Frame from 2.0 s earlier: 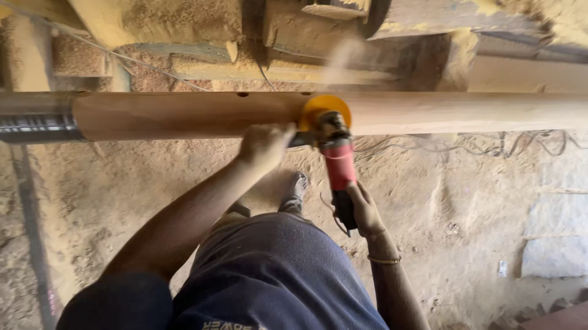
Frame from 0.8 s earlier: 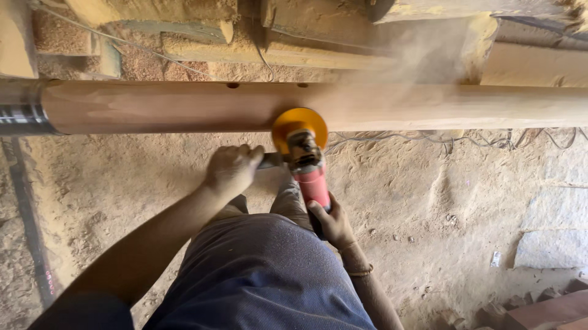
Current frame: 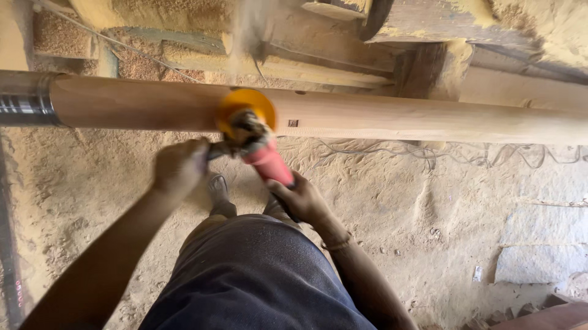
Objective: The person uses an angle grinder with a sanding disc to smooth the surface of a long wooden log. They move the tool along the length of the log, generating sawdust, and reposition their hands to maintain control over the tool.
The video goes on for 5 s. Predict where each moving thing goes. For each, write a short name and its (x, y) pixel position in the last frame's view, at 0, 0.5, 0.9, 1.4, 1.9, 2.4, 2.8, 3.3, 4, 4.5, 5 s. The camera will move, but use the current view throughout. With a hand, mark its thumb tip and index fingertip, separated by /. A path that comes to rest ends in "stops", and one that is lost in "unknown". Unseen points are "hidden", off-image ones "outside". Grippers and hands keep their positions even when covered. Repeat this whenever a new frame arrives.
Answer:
red angle grinder with yellow sanding disc: (261, 154) (192, 136) (317, 168) (353, 161) (150, 135) (313, 167) (367, 149) (306, 52) (444, 144) (400, 134) (421, 176)
left hand: (205, 151)/(208, 143) (138, 150)/(135, 154) (268, 135)/(272, 133) (314, 122)/(308, 132) (96, 149)/(89, 154) (265, 134)/(268, 133) (332, 127)/(324, 115) (250, 25)/(252, 1) (236, 66)/(230, 53) (195, 7)/(192, 1) outside
right hand: (272, 185)/(282, 183) (217, 172)/(236, 170) (326, 199)/(322, 194) (363, 187)/(344, 201) (173, 185)/(197, 157) (318, 195)/(313, 199) (374, 169)/(357, 186) (298, 89)/(326, 63) (423, 152)/(429, 152) (373, 153)/(402, 149) (401, 186)/(410, 186)

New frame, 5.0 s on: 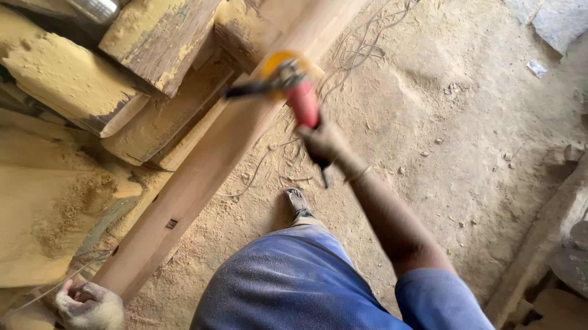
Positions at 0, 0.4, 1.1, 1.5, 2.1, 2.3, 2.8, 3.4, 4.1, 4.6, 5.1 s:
red angle grinder with yellow sanding disc: (300, 99) (248, 140) (262, 188) outside (220, 201) (220, 213) outside (249, 242) outside (210, 201) (162, 246)
left hand: (82, 291)/(78, 288) (94, 292)/(88, 288) (177, 303)/(149, 297) outside (194, 213)/(197, 212) (185, 228)/(180, 226) outside (214, 256)/(213, 250) outside (176, 212)/(177, 212) (161, 261)/(169, 267)
right hand: (301, 132)/(314, 109) (262, 172)/(272, 130) (278, 212)/(271, 186) outside/(194, 316) (242, 207)/(256, 212) (243, 213)/(263, 214) outside (271, 241)/(289, 251) outside (244, 198)/(254, 222) (174, 252)/(195, 246)

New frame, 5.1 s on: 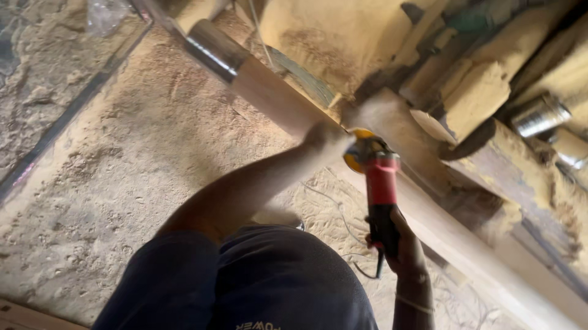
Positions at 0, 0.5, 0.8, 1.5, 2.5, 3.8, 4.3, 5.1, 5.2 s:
red angle grinder with yellow sanding disc: (380, 179) (306, 152) (349, 209) (341, 218) (334, 183) (343, 157) (347, 186) (294, 147) (317, 177)
left hand: (347, 147)/(337, 147) (255, 135)/(250, 138) (303, 183)/(304, 172) (300, 192)/(301, 185) (285, 167)/(284, 163) (309, 123)/(305, 121) (336, 141)/(330, 142) (273, 99)/(268, 101) (294, 135)/(283, 139)
right hand: (396, 210)/(375, 208) (325, 185)/(315, 171) (353, 243)/(351, 219) (328, 252)/(335, 242) (341, 221)/(338, 205) (362, 191)/(332, 188) (354, 216)/(318, 206) (300, 182)/(295, 169) (317, 211)/(300, 199)

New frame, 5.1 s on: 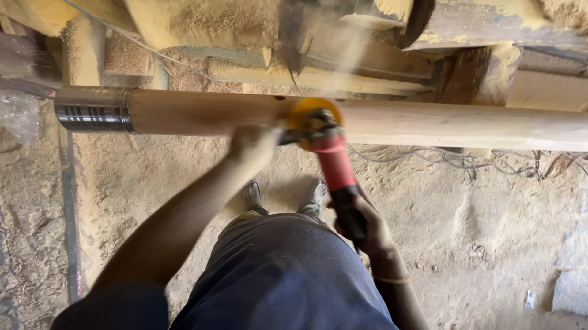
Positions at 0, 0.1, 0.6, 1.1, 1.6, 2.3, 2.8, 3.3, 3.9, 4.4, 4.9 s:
red angle grinder with yellow sanding disc: (332, 158) (371, 165) (350, 156) (220, 126) (358, 164) (257, 126) (244, 162) (325, 183) (385, 182) (230, 151) (305, 162)
left hand: (280, 121)/(277, 125) (321, 132)/(315, 146) (304, 121)/(301, 128) (169, 129)/(162, 131) (310, 132)/(311, 130) (194, 120)/(201, 122) (201, 157)/(198, 155) (280, 161)/(278, 159) (352, 154)/(343, 162) (190, 157)/(186, 158) (259, 154)/(255, 159)
right hand: (360, 199)/(346, 178) (393, 208)/(369, 198) (371, 191)/(353, 180) (258, 160)/(255, 138) (372, 198)/(366, 182) (281, 157)/(282, 140) (256, 193)/(276, 170) (325, 208)/(336, 196) (379, 203)/(368, 203) (250, 181)/(269, 169) (320, 188)/(328, 183)

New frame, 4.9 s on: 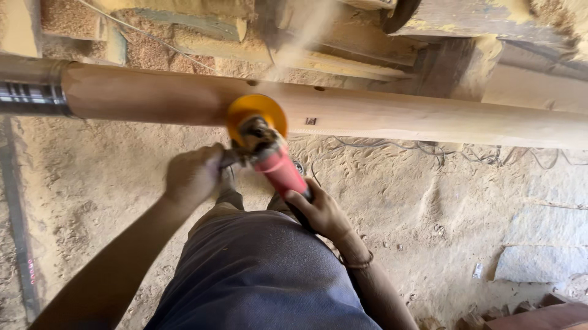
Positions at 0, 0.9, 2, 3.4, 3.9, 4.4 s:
red angle grinder with yellow sanding disc: (274, 163) (304, 154) (417, 142) (392, 124) (180, 97) (409, 160)
left hand: (223, 154)/(218, 160) (238, 157)/(239, 172) (365, 102)/(364, 98) (342, 84)/(336, 96) (121, 121)/(121, 122) (377, 113)/(365, 126)
right hand: (290, 193)/(299, 185) (339, 193)/(331, 171) (454, 189)/(420, 179) (428, 167)/(384, 170) (249, 133)/(230, 110) (422, 205)/(382, 196)

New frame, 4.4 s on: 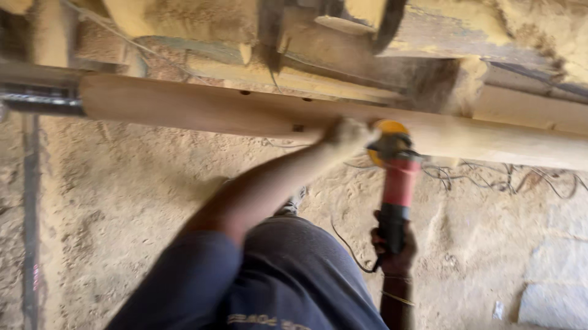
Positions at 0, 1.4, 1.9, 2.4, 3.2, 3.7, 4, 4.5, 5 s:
red angle grinder with yellow sanding disc: (399, 177) (300, 185) (394, 173) (302, 162) (328, 174) (404, 189) (486, 191) (440, 165) (308, 137)
left hand: (368, 132)/(357, 143) (259, 172)/(255, 165) (367, 144)/(368, 136) (251, 165)/(252, 162) (280, 162)/(280, 161) (362, 161)/(364, 160) (456, 153)/(446, 155) (394, 138)/(389, 142) (259, 150)/(255, 145)
right hand: (411, 221)/(374, 212) (304, 212)/(312, 196) (382, 195)/(369, 196) (326, 199)/(323, 185) (346, 200)/(344, 194) (416, 213)/(408, 206) (490, 210)/(465, 211) (457, 183)/(436, 186) (342, 152)/(335, 168)

